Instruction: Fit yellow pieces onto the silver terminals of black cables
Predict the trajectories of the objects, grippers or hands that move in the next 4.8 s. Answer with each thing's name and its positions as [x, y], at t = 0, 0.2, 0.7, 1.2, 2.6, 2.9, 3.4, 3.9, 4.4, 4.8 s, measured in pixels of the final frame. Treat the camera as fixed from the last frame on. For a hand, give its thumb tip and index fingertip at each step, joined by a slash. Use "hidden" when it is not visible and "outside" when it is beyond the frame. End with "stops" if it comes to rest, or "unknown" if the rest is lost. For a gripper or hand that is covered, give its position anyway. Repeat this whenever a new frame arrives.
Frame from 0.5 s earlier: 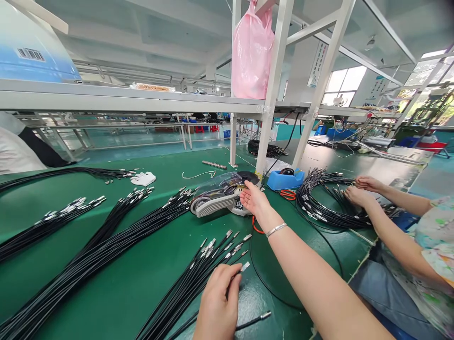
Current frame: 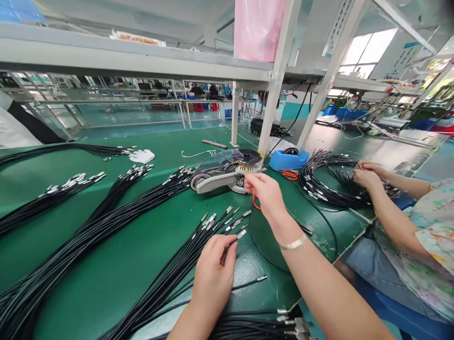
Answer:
black cable with silver terminal: [239, 236] [240, 237] [242, 243] [242, 242] [239, 244] [239, 246] [239, 247] [239, 274] [250, 257] [260, 263]
small yellow tape piece: [245, 177] [249, 236] [245, 245] [244, 244] [243, 243] [242, 245] [241, 245] [242, 272] [252, 255] [255, 257]
left hand: [234, 247]/[239, 242] [234, 247]/[239, 241] [238, 252]/[243, 251] [236, 254]/[247, 249] [236, 250]/[240, 247] [237, 249]/[240, 259] [240, 250]/[241, 259] [237, 276]/[231, 292] [253, 261]/[256, 264] [257, 262]/[260, 274]
right hand: [248, 179]/[247, 182] [255, 234]/[252, 239] [245, 248]/[245, 256] [244, 245]/[245, 255] [246, 247]/[245, 252] [248, 250]/[246, 254] [245, 249]/[244, 254] [244, 271]/[242, 269] [257, 249]/[259, 256] [265, 259]/[265, 266]

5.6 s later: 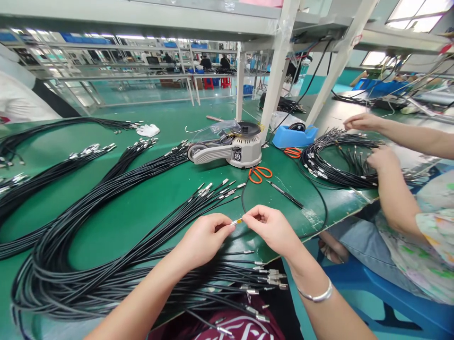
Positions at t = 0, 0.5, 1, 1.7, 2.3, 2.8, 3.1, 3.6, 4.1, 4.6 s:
black cable with silver terminal: [234, 223] [239, 226] [242, 226] [236, 199] hidden hidden hidden hidden hidden hidden
left hand: [235, 226]/[237, 235] [240, 227]/[241, 235] [242, 229]/[242, 241] [233, 197]/[235, 203] [229, 207]/[235, 205] [232, 207]/[235, 206] [235, 210]/[237, 209] [230, 211]/[235, 212] [227, 212]/[232, 213] [228, 211]/[237, 209]
right hand: [244, 218]/[245, 223] [245, 221]/[246, 227] [246, 224]/[246, 230] [271, 201]/[271, 208] [236, 133]/[233, 136] [245, 202]/[244, 206] [237, 213]/[237, 218] stops

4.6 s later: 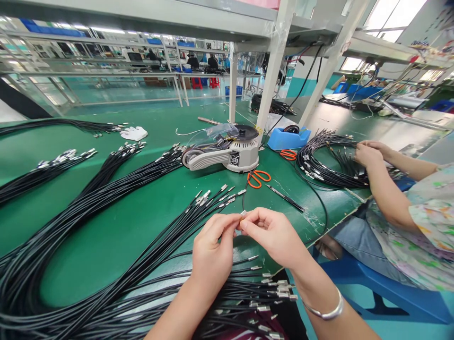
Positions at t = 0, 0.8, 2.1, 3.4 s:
black cable with silver terminal: [240, 216] [236, 218] [239, 249] [265, 252]
small yellow tape piece: [241, 218] [238, 217] [241, 245] hidden
left hand: [235, 224]/[244, 221] [234, 222]/[238, 224] [238, 247]/[237, 262] [265, 252]/[266, 265]
right hand: [241, 224]/[243, 230] [242, 222]/[240, 225] [245, 245]/[242, 245] [270, 252]/[270, 257]

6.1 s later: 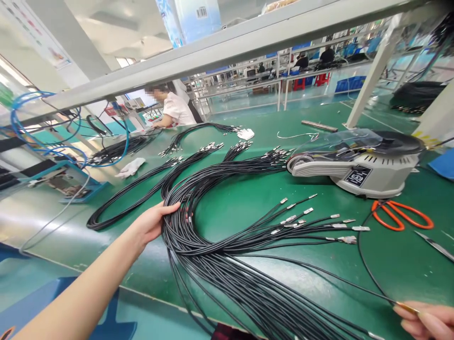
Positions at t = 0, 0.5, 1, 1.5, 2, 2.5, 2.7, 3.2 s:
bundle of black cables: [179, 212] [180, 219] [179, 221] [174, 222] [177, 225] [180, 226] stops
left hand: [183, 208]/[184, 202] [192, 218]/[188, 210] [192, 217]/[190, 213] [189, 217]/[190, 212] [189, 215]/[190, 213] [189, 216]/[192, 214] [190, 217]/[191, 215] [185, 215]/[191, 213]

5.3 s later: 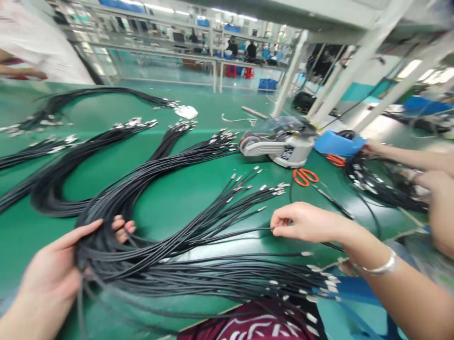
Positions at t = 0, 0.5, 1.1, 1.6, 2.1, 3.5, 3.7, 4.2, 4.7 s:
black cable with silver terminal: [270, 229] [342, 224] [361, 221] [388, 230] [397, 231] [404, 236] [410, 238] [407, 241] [355, 218]
small yellow tape piece: hidden hidden [342, 224] [367, 228] [373, 232] [379, 236] [382, 238] hidden hidden
bundle of black cables: [98, 241] [110, 233] [139, 214] stops
right hand: [277, 233]/[277, 235] [330, 232]/[314, 223] [337, 228]/[330, 228] [352, 227]/[346, 231] [354, 231]/[352, 238] [358, 236]/[355, 243] [359, 237]/[358, 244] [355, 241]/[355, 248] [363, 270]/[372, 286]

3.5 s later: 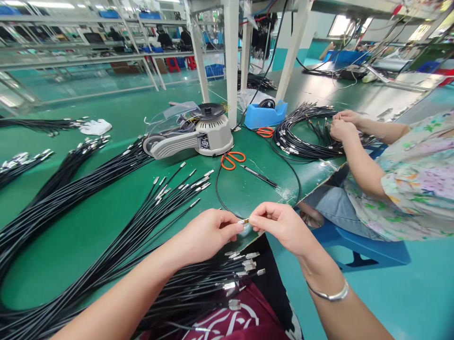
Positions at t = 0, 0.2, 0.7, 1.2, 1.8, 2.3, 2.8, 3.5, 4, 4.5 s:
black cable with silver terminal: [240, 222] [243, 223] [247, 225] [215, 214] [214, 215] [215, 223] [218, 227] [191, 210] hidden hidden
left hand: [246, 226]/[242, 240] [246, 226]/[241, 243] [249, 229]/[242, 244] [226, 229]/[228, 226] [215, 220]/[220, 224] [214, 226]/[216, 239] [219, 231]/[223, 235] [191, 213]/[195, 216] [195, 218]/[201, 217] [199, 214]/[207, 211]
right hand: [250, 220]/[253, 226] [250, 221]/[254, 227] [251, 225]/[255, 231] [267, 248]/[276, 261] [218, 217]/[219, 219] [216, 223]/[219, 227] unknown

